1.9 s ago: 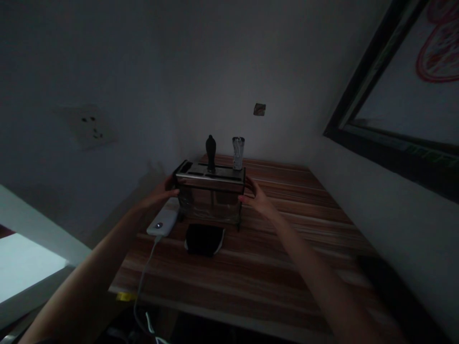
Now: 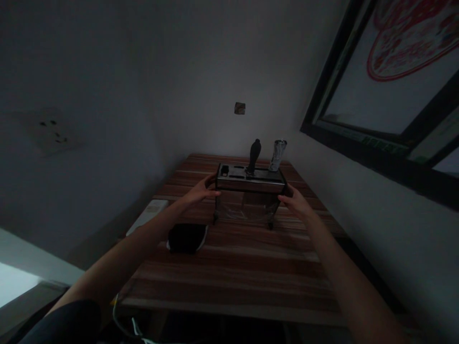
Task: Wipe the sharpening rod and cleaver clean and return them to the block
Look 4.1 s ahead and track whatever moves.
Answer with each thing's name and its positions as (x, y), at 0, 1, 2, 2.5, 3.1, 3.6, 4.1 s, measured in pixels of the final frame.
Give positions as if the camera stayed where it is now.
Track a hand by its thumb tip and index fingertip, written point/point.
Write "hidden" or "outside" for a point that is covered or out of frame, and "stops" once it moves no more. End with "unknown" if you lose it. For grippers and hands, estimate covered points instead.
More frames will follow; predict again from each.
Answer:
black and white cloth: (187, 238) (187, 238) (188, 238) (186, 238) (217, 243) (255, 245) (252, 248)
left hand: (221, 195)/(223, 174) (226, 196)/(226, 174) (182, 227)/(188, 218) (179, 233)/(185, 225) (205, 237)/(207, 235) (248, 234)/(246, 233) (246, 242)/(246, 241)
right hand: (276, 197)/(276, 183) (281, 197)/(280, 183) (212, 238)/(207, 231) (199, 236)/(198, 226) (230, 236)/(229, 230) (260, 237)/(260, 232) (256, 238)/(255, 235)

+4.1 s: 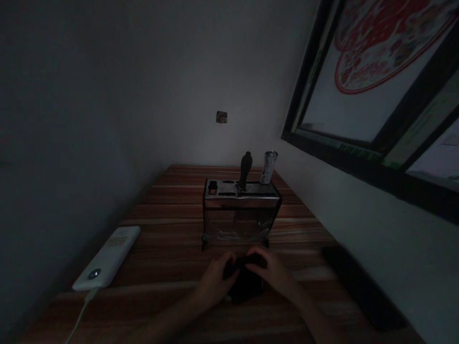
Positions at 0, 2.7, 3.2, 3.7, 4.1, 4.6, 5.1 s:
black and white cloth: (245, 277) (243, 284) (243, 285) (242, 287) (241, 287) (242, 288) (237, 274)
black-handled sharpening rod: (243, 181) (247, 172) (251, 164) (255, 153) (260, 141) (275, 121) (245, 186)
left hand: (238, 270)/(237, 269) (237, 268)/(246, 259) (237, 269)/(246, 261) (237, 270)/(245, 263) (237, 270)/(246, 263) (238, 270)/(247, 262) (231, 259)/(237, 250)
right hand: (248, 264)/(247, 259) (240, 178)/(247, 179) unknown

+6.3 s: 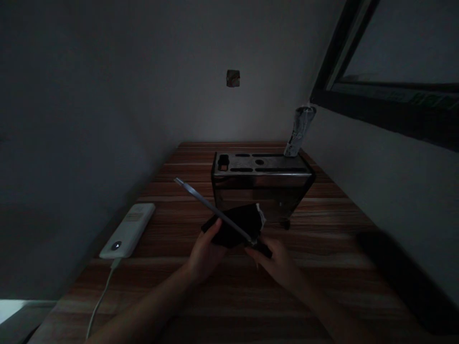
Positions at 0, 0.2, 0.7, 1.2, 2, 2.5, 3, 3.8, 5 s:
black and white cloth: (235, 225) (235, 223) (231, 221) (238, 219) (237, 215) (238, 223) (232, 221) (232, 228) (270, 212)
black-handled sharpening rod: (227, 220) (229, 218) (229, 219) (236, 213) (239, 210) (232, 217) (226, 220) (224, 222) (258, 195)
left hand: (222, 218)/(230, 215) (222, 215)/(232, 212) (213, 212)/(226, 207) (234, 236)/(231, 215) (202, 203)/(226, 209) (239, 247)/(233, 228) (239, 239)/(229, 226) (244, 247)/(235, 232) (273, 224)/(273, 210)
right hand: (246, 247)/(249, 254) (246, 246)/(248, 252) (247, 245)/(247, 248) (250, 242)/(250, 245) (251, 243)/(250, 245) (247, 248)/(249, 252) (244, 250)/(243, 248) (245, 254)/(241, 256) (263, 240)/(257, 236)

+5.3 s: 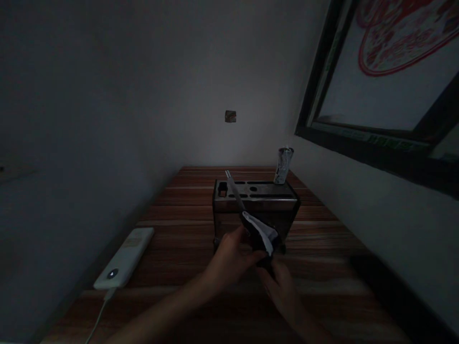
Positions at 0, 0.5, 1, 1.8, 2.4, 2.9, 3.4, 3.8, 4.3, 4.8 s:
black and white cloth: (260, 234) (253, 234) (213, 198) (189, 180) (230, 205) (258, 237) (259, 238) (255, 234) (221, 201) (189, 182)
black-handled sharpening rod: (249, 219) (247, 219) (244, 239) (236, 237) (249, 246) (249, 221) (249, 220) (248, 216) (247, 244) (236, 239)
left hand: (260, 252)/(260, 235) (258, 244)/(258, 235) (225, 209)/(223, 204) (203, 191)/(202, 186) (238, 222)/(236, 215) (260, 254)/(261, 243) (260, 253)/(259, 241) (256, 244)/(255, 234) (230, 215)/(226, 207) (202, 195)/(200, 188)
right hand: (255, 263)/(252, 260) (253, 265)/(250, 263) (248, 268)/(246, 269) (247, 273)/(244, 271) (250, 271)/(247, 268) (256, 270)/(255, 273) (254, 270)/(255, 273) (251, 268)/(250, 269) (248, 271)/(246, 267) (246, 274)/(244, 270)

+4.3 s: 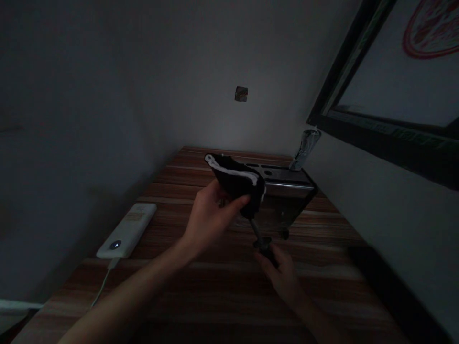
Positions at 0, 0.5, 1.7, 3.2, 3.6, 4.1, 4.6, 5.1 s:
black and white cloth: (239, 182) (207, 156) (209, 164) (274, 229) (273, 228) (259, 206) (217, 171) (207, 164)
black-handled sharpening rod: (255, 227) (244, 222) (243, 224) (259, 203) (259, 200) (254, 205) (248, 222) (243, 221)
left hand: (248, 196)/(242, 188) (221, 172)/(218, 165) (221, 172)/(219, 173) (275, 239)/(275, 227) (273, 233)/(269, 221) (263, 211)/(259, 202) (224, 175)/(220, 168) (214, 168)/(211, 163)
right hand: (256, 253)/(252, 249) (253, 255)/(250, 251) (253, 255)/(251, 253) (265, 252)/(261, 248) (266, 251)/(262, 249) (260, 249)/(257, 247) (256, 253)/(253, 250) (251, 252)/(250, 250)

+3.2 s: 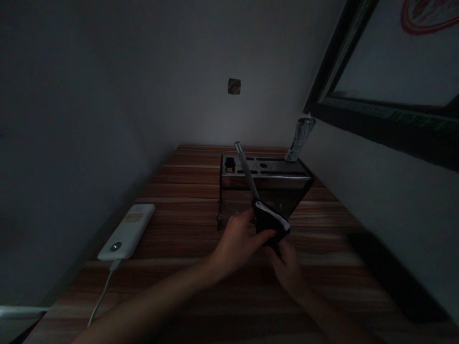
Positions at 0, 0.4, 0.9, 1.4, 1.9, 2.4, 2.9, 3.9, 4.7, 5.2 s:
black and white cloth: (271, 222) (270, 220) (254, 199) (208, 167) (198, 160) (211, 167) (250, 200) (274, 226) (262, 209) (215, 168)
black-handled sharpening rod: (256, 197) (256, 193) (251, 199) (246, 216) (241, 215) (245, 219) (252, 209) (264, 199) (254, 197) (245, 217)
left hand: (273, 231)/(272, 219) (270, 225)/(266, 214) (259, 204)/(255, 195) (215, 170)/(211, 163) (205, 163)/(202, 159) (219, 174)/(215, 170) (255, 203)/(251, 197) (275, 235)/(274, 223) (261, 213)/(258, 203) (222, 172)/(219, 166)
right hand: (264, 245)/(260, 240) (265, 243)/(261, 241) (259, 242)/(256, 240) (255, 246)/(252, 243) (250, 245)/(249, 243) (251, 247)/(251, 254) (254, 247)/(255, 255) (264, 248)/(269, 259) (256, 243)/(257, 249) (249, 247)/(247, 250)

